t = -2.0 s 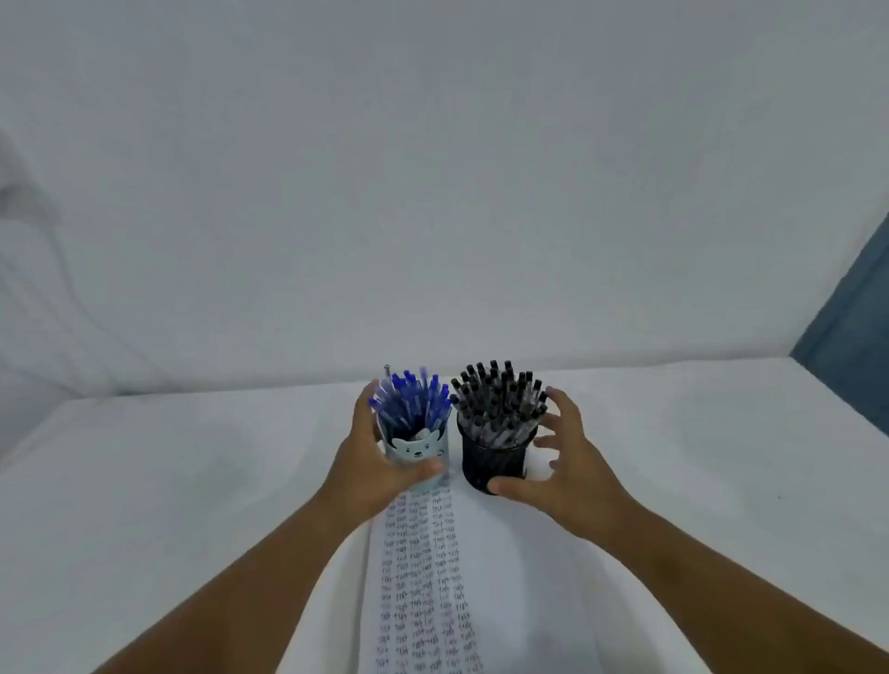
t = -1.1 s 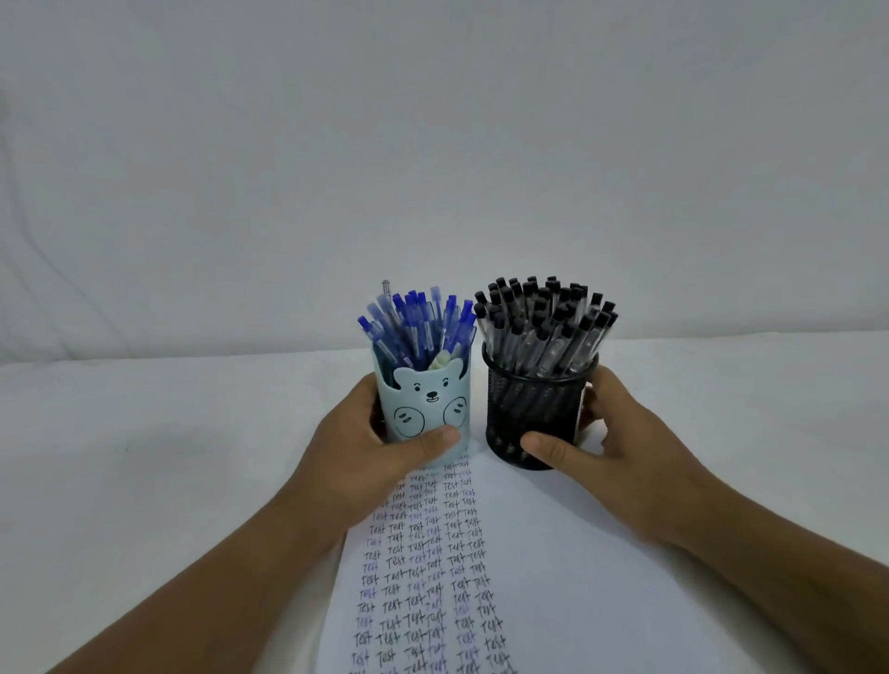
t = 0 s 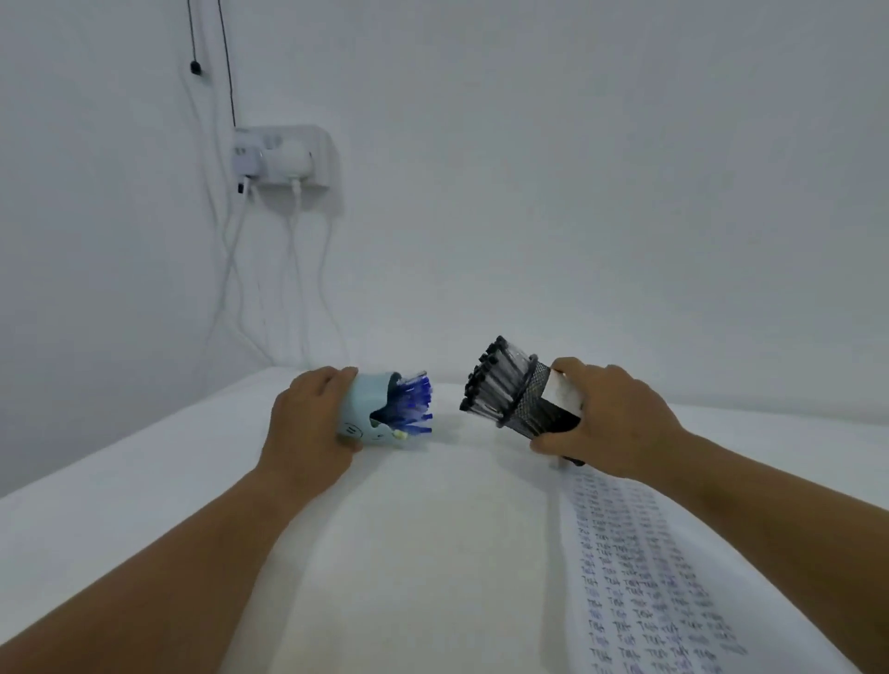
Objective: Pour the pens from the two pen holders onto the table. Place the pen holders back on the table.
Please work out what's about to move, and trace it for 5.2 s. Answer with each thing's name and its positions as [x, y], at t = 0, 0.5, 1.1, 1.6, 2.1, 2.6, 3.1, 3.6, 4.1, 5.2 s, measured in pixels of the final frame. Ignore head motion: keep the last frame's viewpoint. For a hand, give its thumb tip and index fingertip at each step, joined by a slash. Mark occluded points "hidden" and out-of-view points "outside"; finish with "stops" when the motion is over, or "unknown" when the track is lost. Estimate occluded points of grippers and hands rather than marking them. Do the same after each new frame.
light blue bear pen holder: [361, 409] [332, 410] [275, 409] [289, 395] [362, 388] [542, 346] [690, 407] [664, 403] stops
black mesh pen holder: [547, 406] [505, 419] [530, 430] [584, 439] [636, 440] [760, 419] [820, 416] [789, 430] [776, 418] [776, 418]
bunch of blue pens: [407, 403] [389, 432] [372, 437] stops
bunch of black pens: [497, 381] [448, 422] [464, 436] [494, 455] [515, 453] [515, 453] [515, 453] [515, 453] [515, 453] [514, 461]
left hand: [359, 451]/[350, 377] [305, 437]/[326, 368] [260, 445]/[260, 375] [272, 448]/[267, 365] [345, 439]/[342, 361] [566, 393]/[527, 339] [728, 430]/[667, 397] [706, 432]/[629, 380] [676, 464]/[613, 356] [524, 518]/[510, 423]
right hand: [532, 437]/[550, 371] [510, 449]/[488, 375] [573, 466]/[527, 398] [641, 486]/[587, 405] [688, 489]/[638, 402] [748, 427]/[761, 405] [818, 413]/[832, 401] [786, 440]/[812, 402] [780, 490]/[812, 422] [541, 441]/[540, 396]

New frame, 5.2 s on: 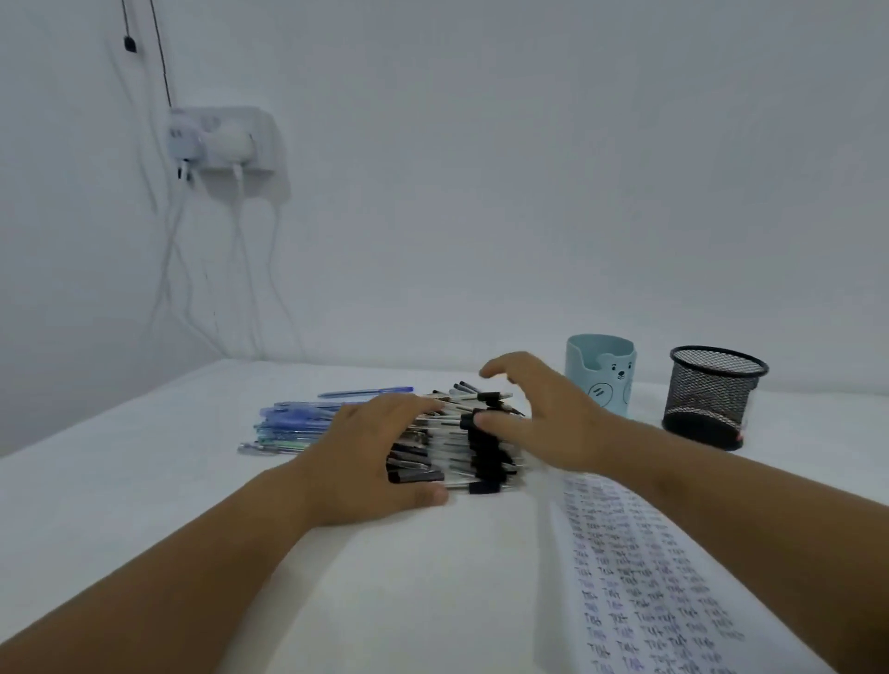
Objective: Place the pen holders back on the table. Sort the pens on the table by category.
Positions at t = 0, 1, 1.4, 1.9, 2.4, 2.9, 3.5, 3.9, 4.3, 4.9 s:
bunch of blue pens: [303, 425] [303, 425] [327, 427] [339, 434] [342, 447] [345, 443] [295, 432] stops
bunch of black pens: [456, 439] [466, 445] [459, 458] [459, 458] [459, 458] [457, 446] stops
left hand: [453, 490]/[446, 401] [439, 453]/[440, 387] [338, 423]/[348, 411] [334, 404]/[318, 382] [325, 411]/[305, 401] [292, 422]/[297, 398] [438, 487]/[422, 491] [438, 503]/[423, 500] [421, 458]/[429, 467] [407, 407]/[407, 430]
right hand: [474, 417]/[476, 375] [446, 382]/[459, 412] [389, 368]/[387, 374] [338, 393]/[349, 406] [349, 410]/[343, 407] [409, 385]/[391, 388] [649, 479]/[634, 475] [671, 472]/[658, 475] [650, 496]/[637, 497] [647, 493]/[637, 499]

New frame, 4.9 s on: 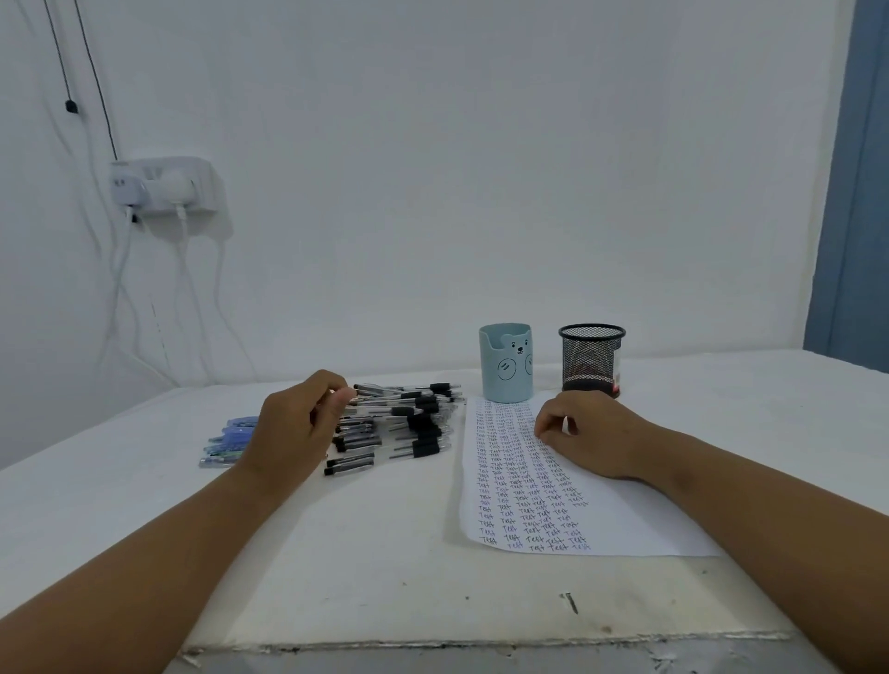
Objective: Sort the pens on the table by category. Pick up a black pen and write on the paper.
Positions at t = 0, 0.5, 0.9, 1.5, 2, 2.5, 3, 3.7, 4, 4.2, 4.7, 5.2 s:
black pen with clear barrel: [375, 400] [395, 379] [500, 372] [501, 386] [513, 387] [592, 355] [603, 410] [594, 431] [599, 430] [603, 432] [607, 431] [611, 427]
left hand: [345, 385]/[346, 403] [373, 386]/[380, 386] [490, 382]/[484, 388] [471, 370]/[491, 373] [472, 393]/[467, 401] [519, 495]/[529, 455] [514, 497]/[530, 459] [523, 493]/[533, 457] [525, 488]/[529, 454] [532, 488]/[534, 453] [535, 490]/[539, 457] [522, 466]/[530, 461]
right hand: [542, 433]/[536, 439] [533, 417]/[521, 402] [523, 399]/[522, 393] [534, 399]/[540, 400] [530, 408]/[536, 408] [536, 366]/[569, 378] [549, 458]/[605, 459] [552, 472]/[602, 476] [559, 473]/[608, 473] [562, 473]/[611, 471] [566, 469]/[611, 465] [558, 454]/[610, 461]

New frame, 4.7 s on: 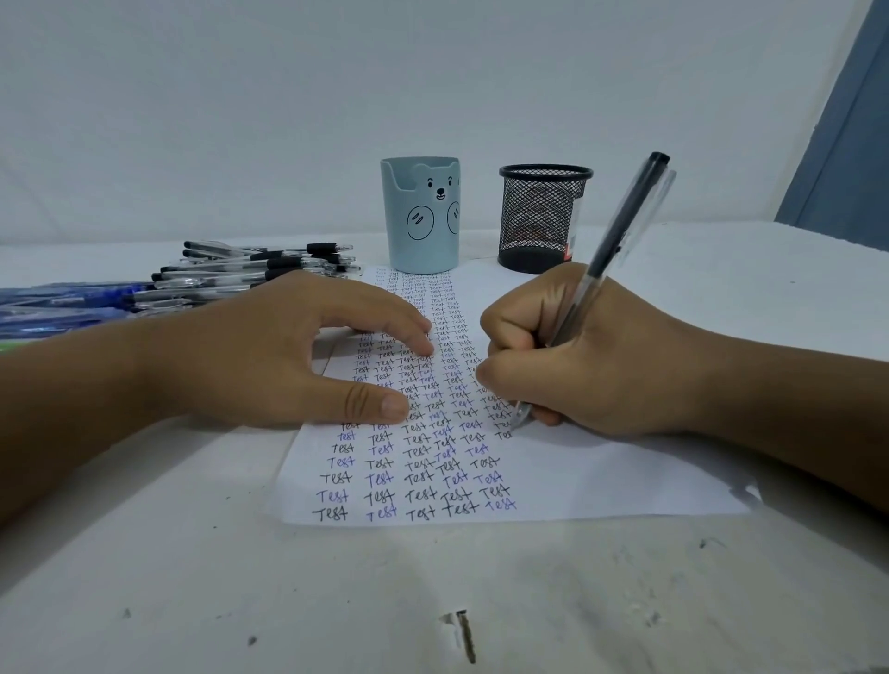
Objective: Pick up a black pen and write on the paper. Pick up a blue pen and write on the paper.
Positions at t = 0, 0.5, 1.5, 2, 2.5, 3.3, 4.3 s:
black pen with clear barrel: [589, 289] [596, 279] [614, 230] [611, 203] [682, 270] stops
left hand: [424, 410]/[447, 350] [412, 366]/[433, 356] [477, 328]/[438, 340] [474, 328]/[438, 341] [474, 327]/[451, 338] [159, 247]/[200, 246] [91, 59]/[99, 55]
right hand: [487, 369]/[560, 364] [476, 346]/[560, 358] [571, 193]/[557, 225] [578, 170]/[560, 223] [671, 267]/[635, 253] [390, 296]/[368, 307] [337, 317]/[321, 296]

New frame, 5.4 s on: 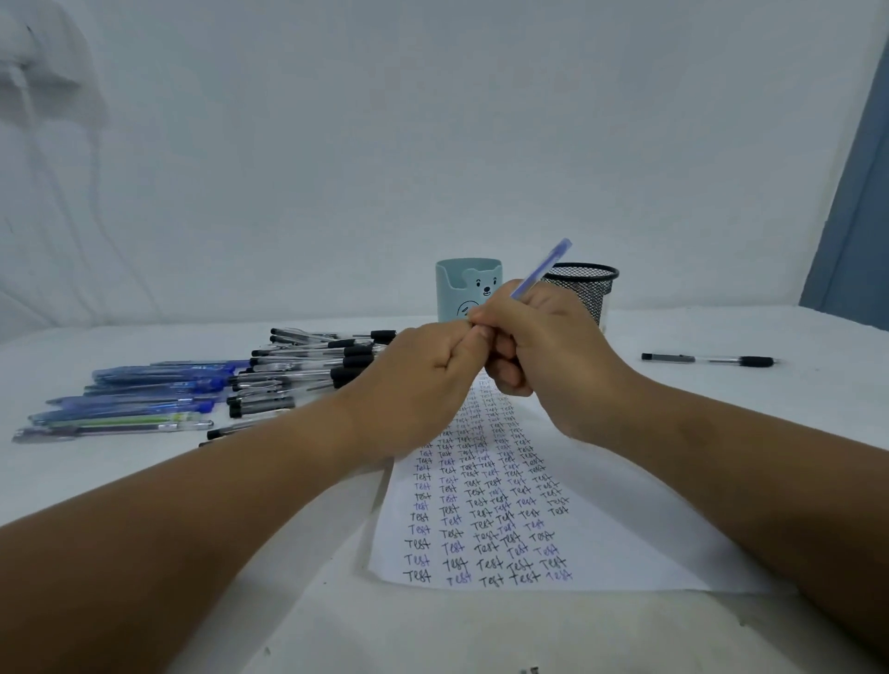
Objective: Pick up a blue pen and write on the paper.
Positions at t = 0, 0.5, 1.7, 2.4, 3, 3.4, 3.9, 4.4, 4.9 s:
blue pen with clear barrel: [513, 296] [644, 360] [624, 439] [618, 437] [621, 432] [624, 428] [683, 365] [653, 370] [651, 353]
translucent blue pen cap: hidden [448, 391] [440, 394] [445, 395] [446, 395] [446, 395] [503, 379] [518, 398] [542, 383]
left hand: [491, 326]/[478, 388] [503, 430]/[463, 423] [482, 428]/[480, 421] [493, 436]/[479, 428] [493, 434]/[481, 426] [494, 434]/[481, 425] [508, 392]/[531, 412] [538, 415]/[540, 432] [579, 406]/[570, 394]
right hand: [479, 315]/[504, 327] [566, 380]/[604, 382] [503, 465]/[581, 480] [510, 468]/[582, 482] [522, 471]/[592, 480] [525, 467]/[592, 477] [581, 337]/[585, 387] [561, 322]/[576, 375] [556, 333]/[559, 340]

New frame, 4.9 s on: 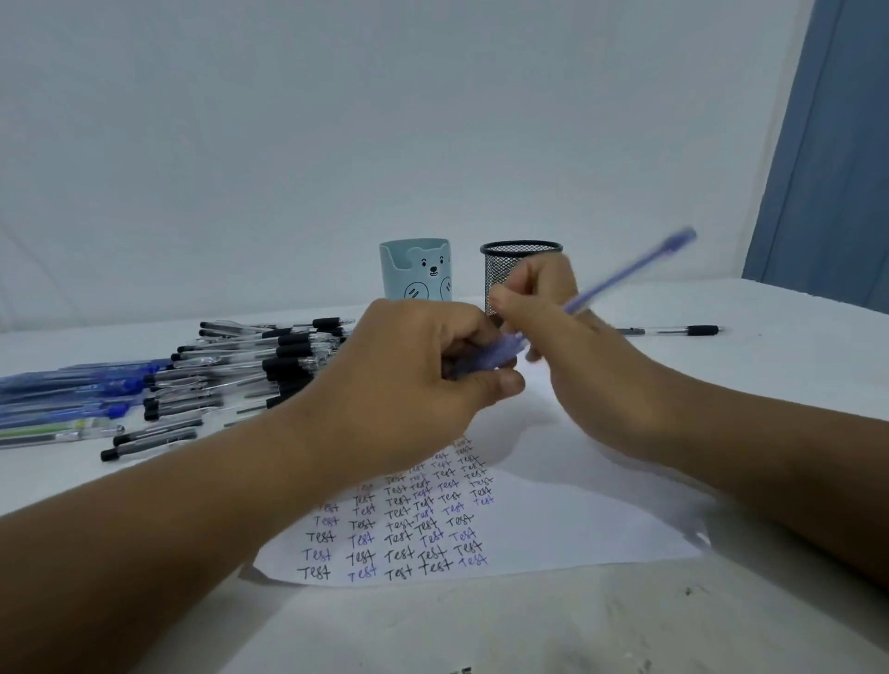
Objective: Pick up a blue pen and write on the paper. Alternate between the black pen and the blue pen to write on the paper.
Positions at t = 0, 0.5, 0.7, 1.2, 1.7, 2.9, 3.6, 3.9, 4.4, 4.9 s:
bunch of black pens: [236, 372] [236, 372] [236, 372] [236, 372] [236, 372] [256, 365] [256, 365] [186, 350] stops
blue pen with clear barrel: [575, 303] [689, 332] [756, 373] [747, 374] [732, 376] [732, 376] [732, 376] [732, 376] [732, 376] hidden
translucent blue pen cap: [483, 357] [710, 367] [791, 370] hidden hidden hidden hidden hidden hidden hidden
black pen with clear barrel: hidden hidden hidden [214, 425] [210, 431] [423, 326] [429, 321] [425, 297] [444, 324] [533, 325]
left hand: [521, 379]/[512, 367] [449, 372]/[451, 344] [442, 367]/[447, 341] [334, 361]/[336, 352] [235, 442]/[233, 422] [320, 331]/[333, 314] [313, 329]/[317, 293] [358, 294]/[380, 281] [376, 268]/[401, 300] [439, 440]/[441, 395]
right hand: [494, 303]/[501, 312] [629, 338]/[626, 347] [694, 387]/[672, 381] [517, 378]/[507, 362] [424, 448]/[414, 445] [452, 344]/[461, 360] [452, 340]/[456, 359] [446, 325]/[448, 347] [461, 344]/[470, 373] [445, 377]/[501, 384]

